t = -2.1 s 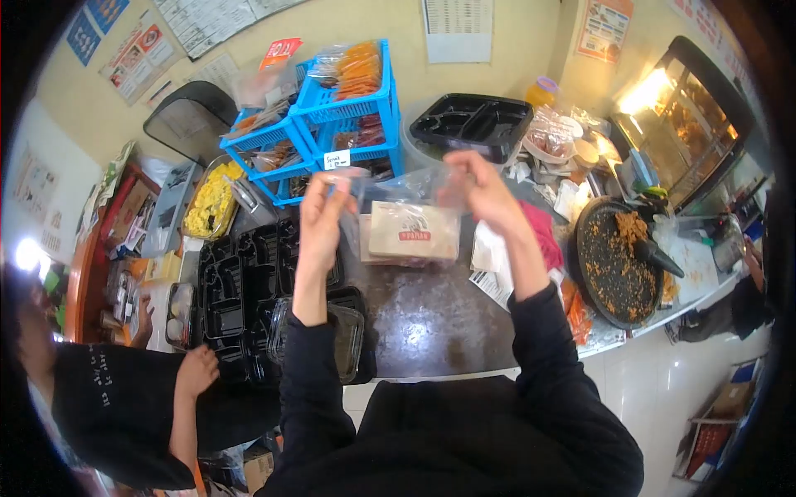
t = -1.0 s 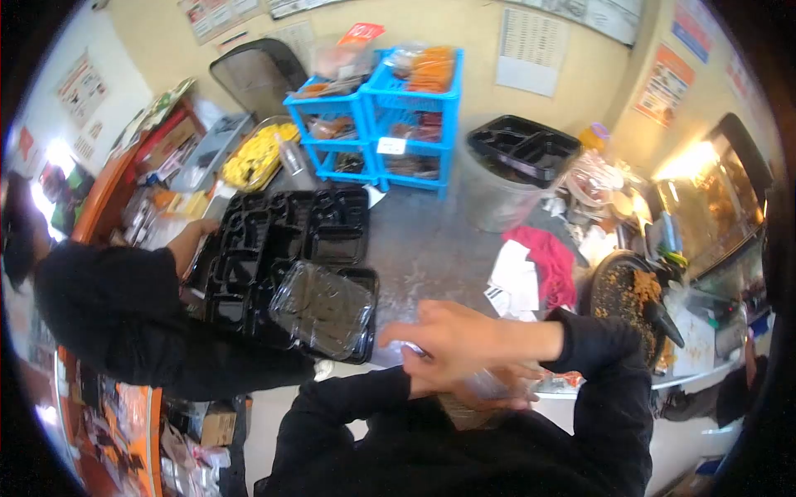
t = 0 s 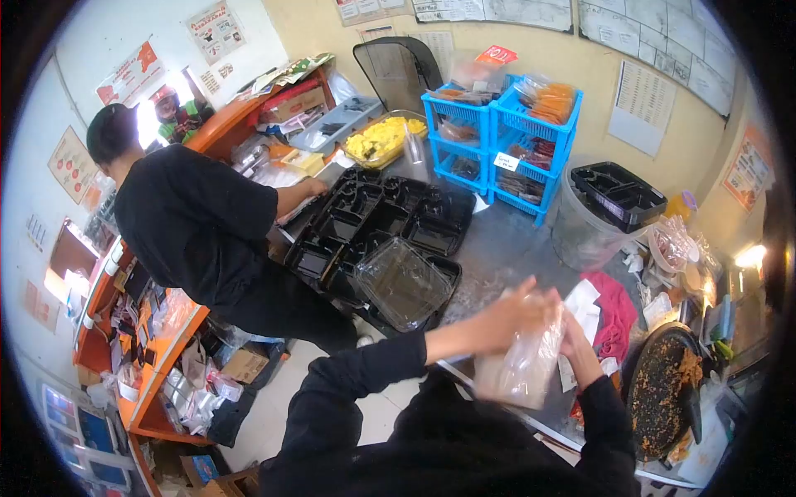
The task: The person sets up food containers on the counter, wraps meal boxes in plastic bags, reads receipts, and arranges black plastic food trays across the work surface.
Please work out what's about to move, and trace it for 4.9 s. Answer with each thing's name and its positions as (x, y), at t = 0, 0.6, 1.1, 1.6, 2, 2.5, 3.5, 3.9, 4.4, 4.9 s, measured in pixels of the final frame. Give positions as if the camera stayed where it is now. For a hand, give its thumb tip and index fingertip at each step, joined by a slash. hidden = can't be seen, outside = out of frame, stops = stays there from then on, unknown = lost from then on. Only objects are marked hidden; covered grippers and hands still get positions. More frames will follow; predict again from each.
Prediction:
paper meal box in clear plastic bag: (520, 358) (465, 275) (268, 225) (238, 227) (243, 208) (474, 275) (534, 346) stops
thin white zip tie: hidden hidden hidden hidden (278, 116) (594, 250) (529, 355) stops
left hand: (523, 337)/(556, 322) (461, 258)/(488, 217) (259, 226)/(259, 211) (227, 226)/(231, 221) (230, 208)/(238, 208) (452, 258)/(469, 234) (522, 353)/(520, 351) (512, 367)/(521, 358) (519, 349)/(519, 335) (519, 348)/(526, 340)
right hand: (557, 311)/(536, 298) (486, 317)/(472, 299) (313, 173)/(310, 171) (287, 162)/(287, 156) (282, 105)/(282, 103) (595, 226)/(593, 213) (532, 360)/(534, 357) (532, 358)/(538, 346) (522, 365)/(546, 346) (521, 367)/(555, 350)

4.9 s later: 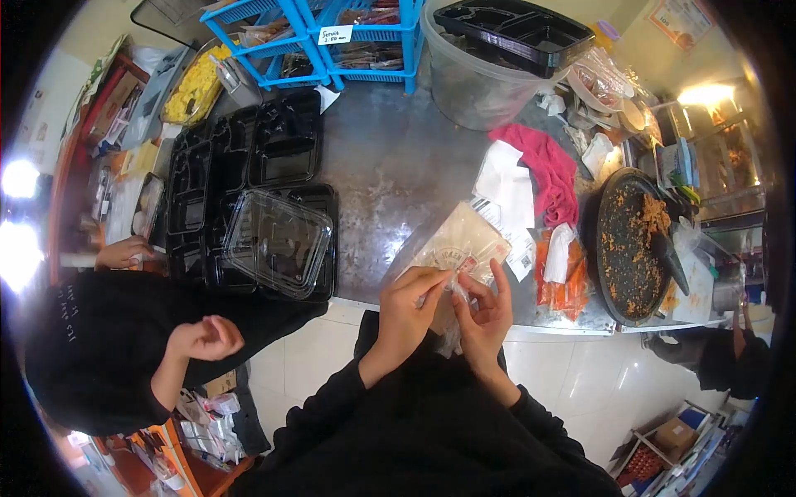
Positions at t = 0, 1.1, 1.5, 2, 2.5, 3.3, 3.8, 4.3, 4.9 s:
paper meal box in clear plastic bag: (458, 258) (457, 263) (458, 266) (449, 275) stops
printed paper receipt: (510, 242) (510, 242) (510, 242) (530, 247) (219, 218) (158, 225) (163, 219) (265, 176) (431, 269)
thin white zip tie: (453, 278) (445, 263) (442, 275) hidden hidden hidden hidden hidden hidden
left hand: (442, 283)/(448, 270) (442, 261)/(444, 260) (423, 258)/(427, 258) (409, 228)/(420, 224) (215, 214)/(228, 192) (151, 224)/(161, 206) (155, 217)/(160, 195) (256, 221)/(273, 182) (400, 307)/(393, 307)
right hand: (456, 300)/(493, 261) (463, 294)/(463, 261) (478, 302)/(478, 284) (542, 247)/(540, 229) (214, 169)/(209, 157) (236, 92)/(244, 90) (170, 115)/(177, 111) (247, 99)/(258, 79) (478, 222)/(496, 208)

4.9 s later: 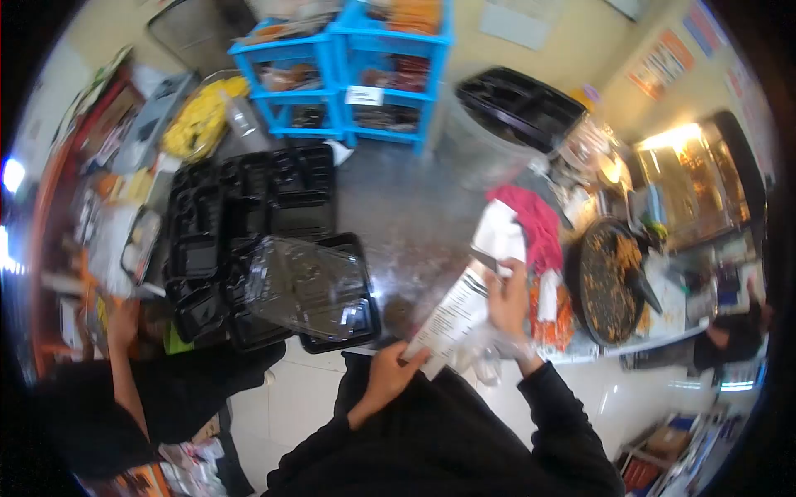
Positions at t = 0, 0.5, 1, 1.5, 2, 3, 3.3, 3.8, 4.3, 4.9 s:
paper meal box in clear plastic bag: (465, 326) (388, 310) (407, 303) (429, 296) (460, 316) (460, 295) (277, 281) (147, 271) hidden hidden
printed paper receipt: (450, 318) (449, 312) (448, 305) (446, 298) (450, 314) (437, 299) (294, 273) (140, 286) (44, 300) (44, 300)
stack of black food trays: (520, 107) (520, 107) (520, 107) (520, 107) (520, 107) (520, 107) (520, 107) (520, 107) (519, 101) (599, 101)
black compartment food tray: (197, 234) (197, 234) (197, 234) (197, 234) (197, 234) (197, 234) (197, 234) (197, 234) (197, 234) (205, 218)
left hand: (426, 352)/(417, 353) (424, 358)/(446, 344) (414, 337)/(436, 322) (427, 366)/(453, 355) (419, 373)/(436, 358) (421, 318)/(421, 309) (314, 346)/(335, 344) (192, 337)/(207, 300) (164, 295)/(167, 282) (220, 231)/(215, 225)
right hand: (489, 276)/(503, 263) (240, 131)/(242, 120) (253, 139)/(258, 138) (252, 123)/(264, 124) (445, 344)/(457, 339) (457, 342)/(453, 326) (348, 276)/(344, 231) (176, 292)/(175, 228) (508, 132)/(517, 98) (608, 160)/(620, 142)

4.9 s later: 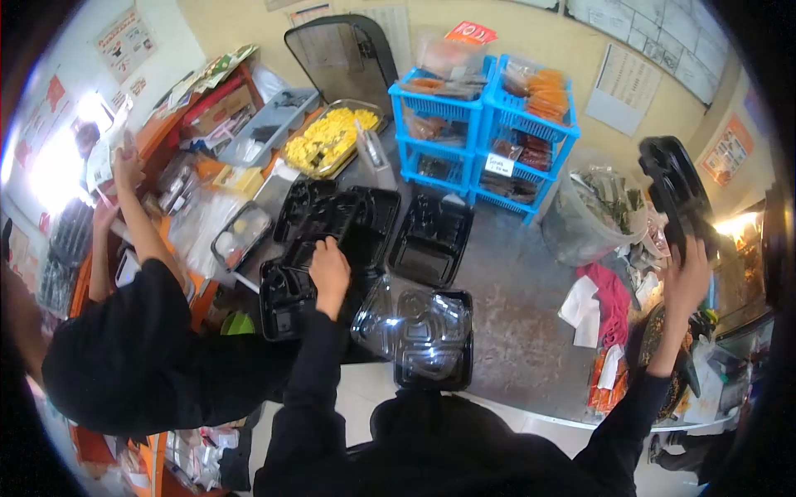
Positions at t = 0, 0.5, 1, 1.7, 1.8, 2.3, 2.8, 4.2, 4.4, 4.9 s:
stack of black food trays: (678, 196) (706, 315) (696, 319) (665, 323) (664, 325) (632, 356) (618, 376) (559, 412) (560, 416) (423, 413)
black compartment food tray: (326, 234) (504, 252) stops
black compartment food tray: hidden hidden hidden hidden hidden hidden hidden (594, 408) (579, 401) (541, 363)
black compartment food tray: hidden hidden hidden hidden hidden hidden hidden (614, 415) (592, 418) (576, 378)
left hand: (345, 250)/(340, 243) (536, 295)/(523, 266) (258, 241)/(243, 232) (301, 258)/(305, 243) (320, 241)/(326, 226) (367, 270)/(378, 253) (437, 345)/(449, 331) (571, 484)/(582, 456) (565, 492)/(579, 460) (403, 477)/(368, 421)
right hand: (679, 250)/(689, 236) (682, 366)/(689, 366) (664, 357)/(671, 357) (612, 362)/(629, 364) (609, 365)/(622, 363) (588, 397)/(596, 389) (581, 417)/(590, 409) (556, 487)/(568, 474) (552, 491)/(568, 479) (525, 430)/(535, 426)

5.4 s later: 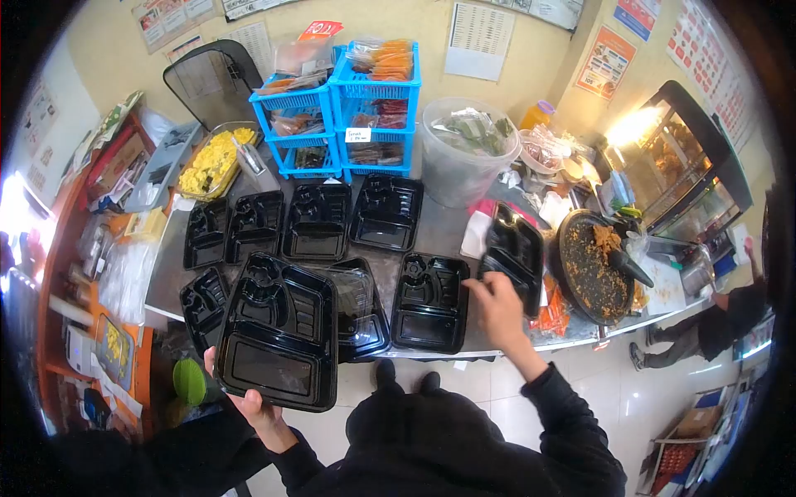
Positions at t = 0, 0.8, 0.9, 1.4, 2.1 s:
stack of black food trays: (279, 331) (469, 177) (485, 136) (472, 126) (472, 126)
black compartment food tray: (511, 258) (492, 306) stops
left hand: (253, 390)/(216, 346) (465, 201)/(418, 167) (495, 152)/(441, 128) (218, 323)/(206, 323) (186, 273)/(182, 259)
right hand: (479, 303)/(471, 283) (529, 218)/(517, 205) (534, 155)/(526, 154) (517, 133)/(519, 135) (171, 403)/(154, 377)

